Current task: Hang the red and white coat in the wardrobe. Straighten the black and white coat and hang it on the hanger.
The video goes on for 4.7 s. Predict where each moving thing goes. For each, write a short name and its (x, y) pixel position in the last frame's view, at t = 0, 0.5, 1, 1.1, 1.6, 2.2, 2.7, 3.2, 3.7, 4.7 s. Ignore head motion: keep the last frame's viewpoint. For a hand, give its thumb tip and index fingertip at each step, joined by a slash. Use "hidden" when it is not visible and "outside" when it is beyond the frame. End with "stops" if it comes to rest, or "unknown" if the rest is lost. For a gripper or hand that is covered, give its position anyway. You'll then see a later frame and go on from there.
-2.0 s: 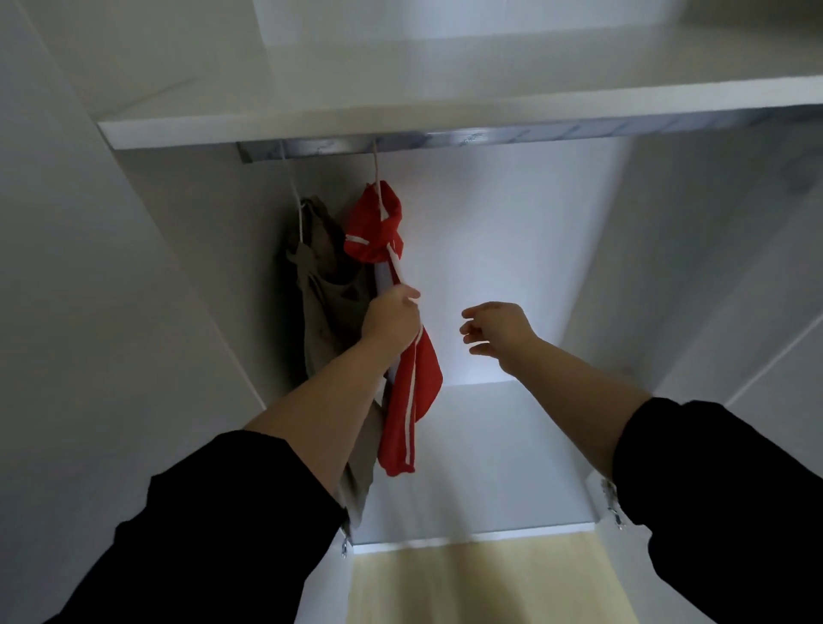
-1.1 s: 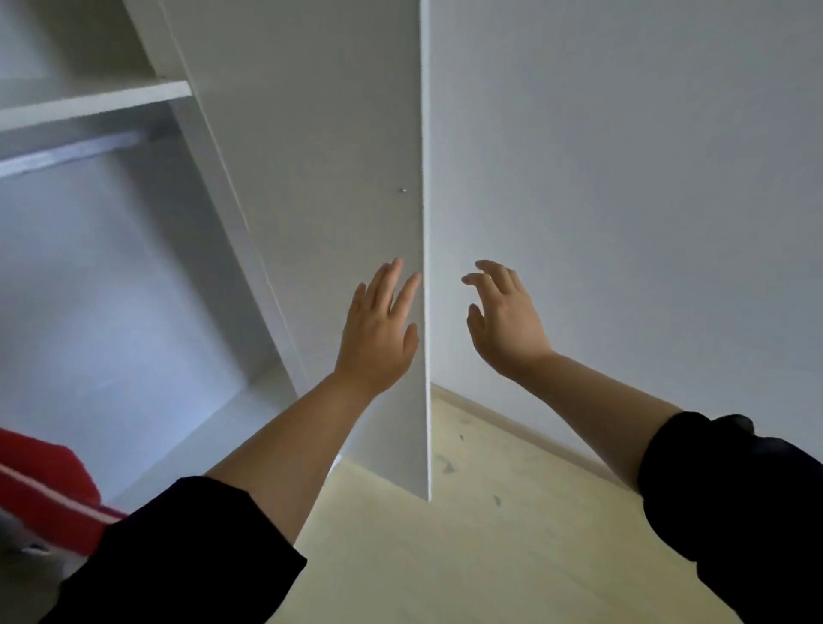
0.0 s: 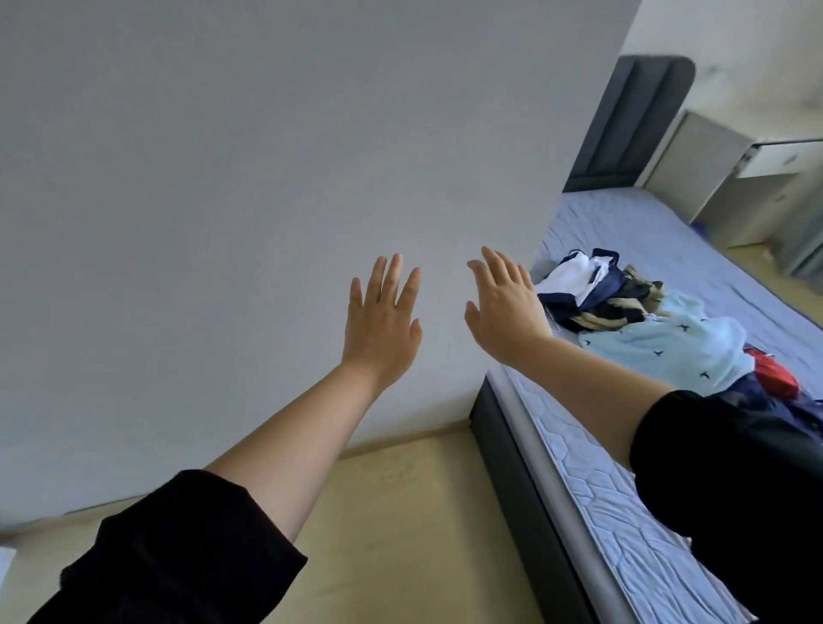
dark navy and white zip jacket: (581, 279) (581, 279) (581, 279) (581, 279) (581, 279) (581, 279) (581, 279) (578, 285) (589, 309) (565, 364)
left hand: (415, 313)/(412, 264) (495, 270)/(490, 231) (478, 303)/(474, 269) (469, 309)/(465, 277) (518, 350)/(517, 325) (550, 364)/(540, 343) (557, 373)/(537, 355) (555, 372)/(535, 354) (553, 385)/(535, 367) (535, 415)/(534, 409)
right hand: (470, 298)/(473, 259) (534, 265)/(521, 233) (511, 290)/(497, 264) (505, 296)/(493, 272) (544, 336)/(537, 314) (584, 348)/(583, 328) (578, 327)/(574, 307) (570, 309)/(566, 305) (567, 356)/(567, 355) (561, 409)/(541, 392)

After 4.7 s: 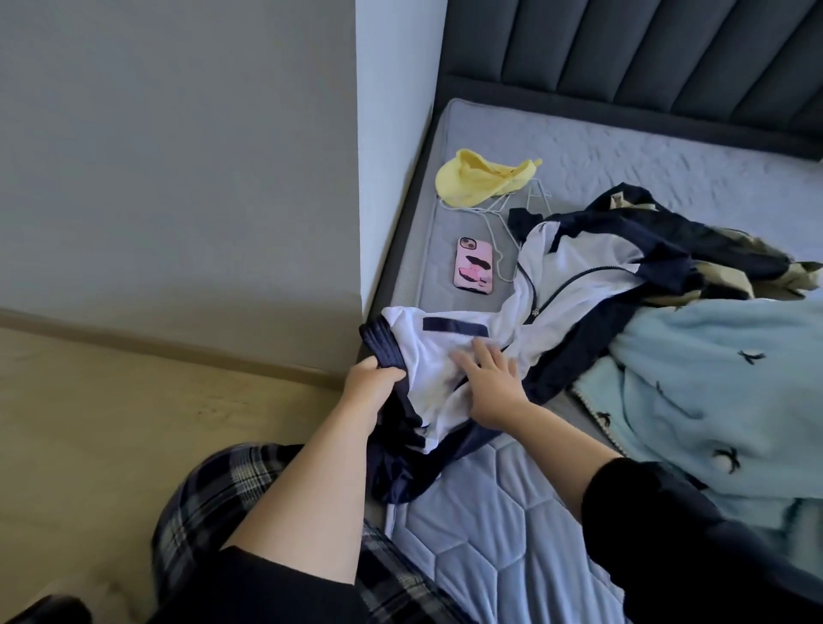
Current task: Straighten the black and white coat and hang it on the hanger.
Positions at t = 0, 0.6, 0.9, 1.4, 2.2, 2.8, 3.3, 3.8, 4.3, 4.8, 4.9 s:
dark navy and white zip jacket: (527, 322) (519, 349) (515, 364) (468, 418) (454, 411) (472, 420) (471, 409) (473, 431) (475, 438) (465, 414) (455, 395)
left hand: (400, 376)/(404, 365) (432, 369)/(416, 334) (447, 394)/(441, 389) (420, 333)/(433, 352) (374, 322)/(383, 326) (463, 359)/(487, 352) (435, 322)/(443, 324) (382, 343)/(382, 348) (419, 353)/(411, 370) (386, 317)/(378, 321) (339, 279)/(327, 283)
right hand: (477, 397)/(455, 353) (516, 376)/(505, 360) (526, 340)/(574, 340) (494, 403)/(470, 411) (504, 353)/(492, 334) (493, 331)/(481, 333) (476, 308)/(482, 306) (545, 350)/(534, 310) (503, 375)/(492, 373) (464, 289)/(463, 289) (429, 247)/(419, 244)

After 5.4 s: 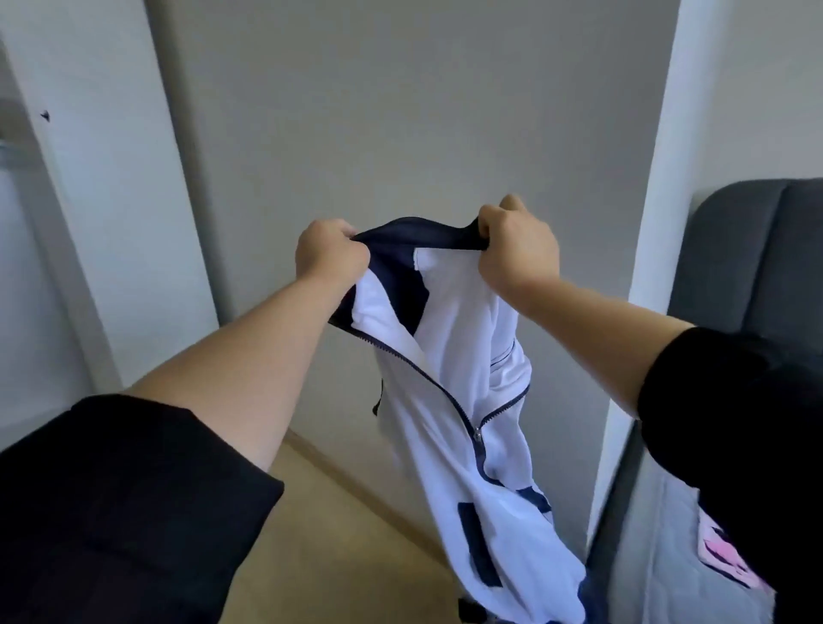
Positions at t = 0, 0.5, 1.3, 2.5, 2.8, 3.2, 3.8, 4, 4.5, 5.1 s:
dark navy and white zip jacket: (463, 412) (303, 431) (386, 484) (420, 463) (475, 408) (660, 302) outside outside outside outside
left hand: (341, 259)/(360, 241) (221, 276)/(239, 281) (274, 341)/(290, 339) (331, 302)/(323, 313) (374, 195)/(364, 213) outside (700, 377)/(690, 382) (695, 496)/(702, 494) (670, 500)/(671, 503) outside
right hand: (510, 250)/(491, 240) (424, 261)/(423, 257) (486, 326)/(478, 337) (516, 301)/(518, 302) (609, 200)/(613, 204) outside outside outside outside outside/(682, 618)

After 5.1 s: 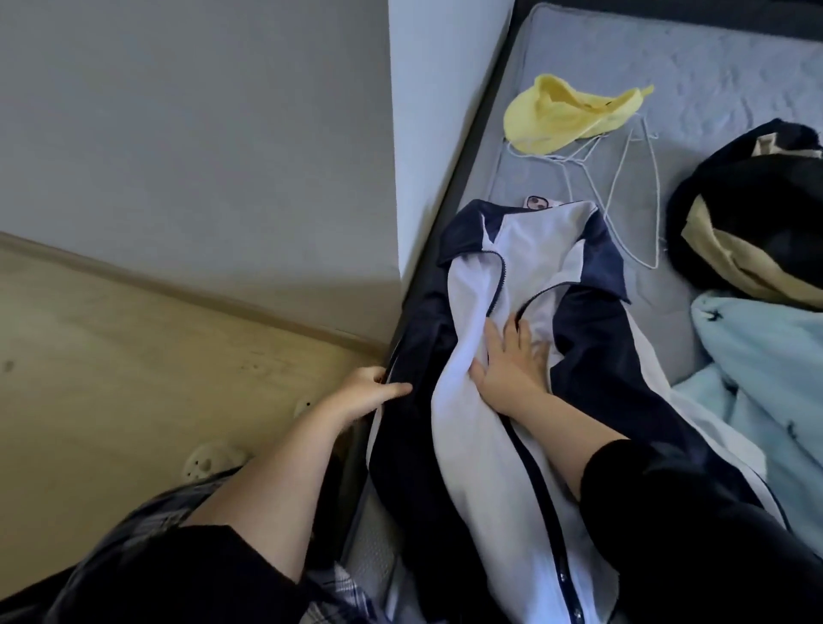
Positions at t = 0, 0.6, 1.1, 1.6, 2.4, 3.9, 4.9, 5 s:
dark navy and white zip jacket: (527, 418) (530, 427) (528, 425) (530, 432) (541, 417) (597, 477) (665, 497) (675, 508)
left hand: (410, 388)/(406, 385) (312, 337)/(296, 295) (449, 391)/(452, 382) (460, 391)/(464, 389) (511, 421)/(519, 414) (530, 410)/(565, 362) (351, 268)/(416, 256) (377, 289)/(427, 270)
right hand: (473, 354)/(490, 317) (479, 353)/(501, 314) (490, 377)/(493, 353) (492, 479)/(511, 454) (560, 388)/(581, 409) (633, 437)/(640, 446) outside outside

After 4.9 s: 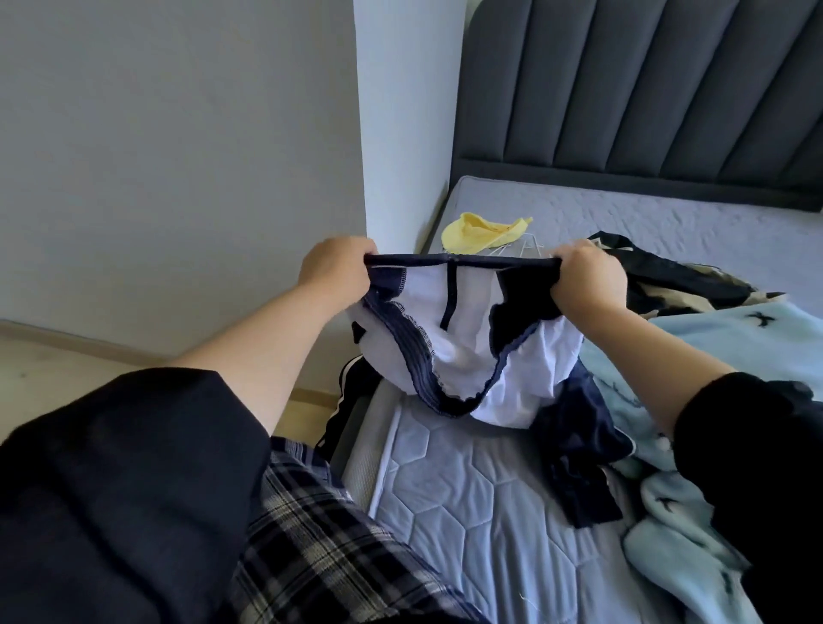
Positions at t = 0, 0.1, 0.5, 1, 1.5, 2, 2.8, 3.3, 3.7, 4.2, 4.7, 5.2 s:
dark navy and white zip jacket: (476, 341) (479, 343) (483, 339) (462, 423) (461, 434) (471, 432) (475, 442) stops
white wire hanger: (502, 269) (502, 269) (502, 269) (502, 269) (502, 269) (502, 269) (502, 269) (502, 269) (500, 274) (510, 250) (559, 217) (484, 305)
left hand: (346, 268)/(374, 266) (357, 278)/(380, 274) (345, 261)/(372, 242) (399, 395)/(419, 406) (444, 404)/(445, 382) (453, 383)/(461, 368) (459, 346)/(455, 327) (460, 361)/(455, 340) (460, 359)/(457, 337) (462, 361)/(459, 331) (446, 364)/(446, 338) (378, 297)/(403, 300)
right hand: (570, 276)/(562, 274) (588, 271)/(576, 264) (613, 274)/(602, 265) (534, 395)/(530, 399) (560, 396)/(571, 407) (656, 295)/(668, 272) (526, 366)/(528, 356) (525, 309)/(528, 297) (494, 296)/(497, 299) (512, 281)/(512, 289) (527, 293)/(524, 283) (548, 382)/(542, 369)

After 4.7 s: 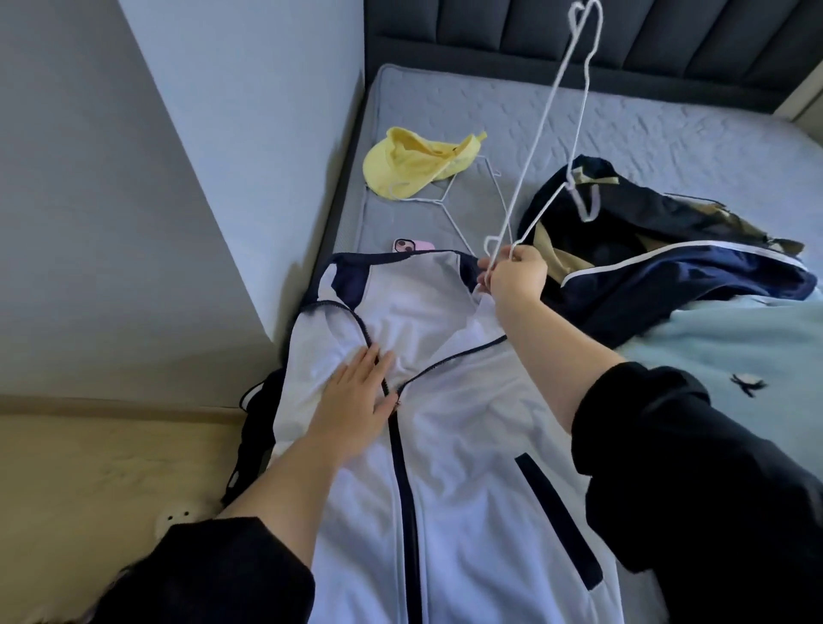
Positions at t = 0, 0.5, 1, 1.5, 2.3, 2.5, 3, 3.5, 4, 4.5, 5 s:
dark navy and white zip jacket: (431, 437) (431, 437) (431, 437) (431, 437) (438, 450) (439, 452) (439, 456) (442, 454) (439, 457) (448, 468) (445, 462)
white wire hanger: (553, 148) (440, 291) (421, 371) (467, 353) (462, 401) (464, 393) (497, 327) (469, 333) (427, 301) (373, 324) (345, 316)
left hand: (391, 390)/(388, 347) (265, 311)/(312, 305) (276, 347)/(287, 359) (325, 349)/(337, 341) (328, 319)/(321, 329) (313, 337)/(316, 327) (300, 384)/(303, 371) (349, 421)/(377, 371) (285, 342)/(241, 311) (311, 358)/(299, 383) (282, 361)/(281, 381)
right hand: (505, 274)/(499, 260) (535, 403)/(530, 390) (554, 394)/(536, 395) (481, 303)/(488, 324) (481, 360)/(477, 360) (483, 347)/(481, 361) (531, 275)/(535, 314) (418, 305)/(433, 341) (387, 282)/(407, 304) (346, 321)/(357, 335) (471, 342)/(471, 331)

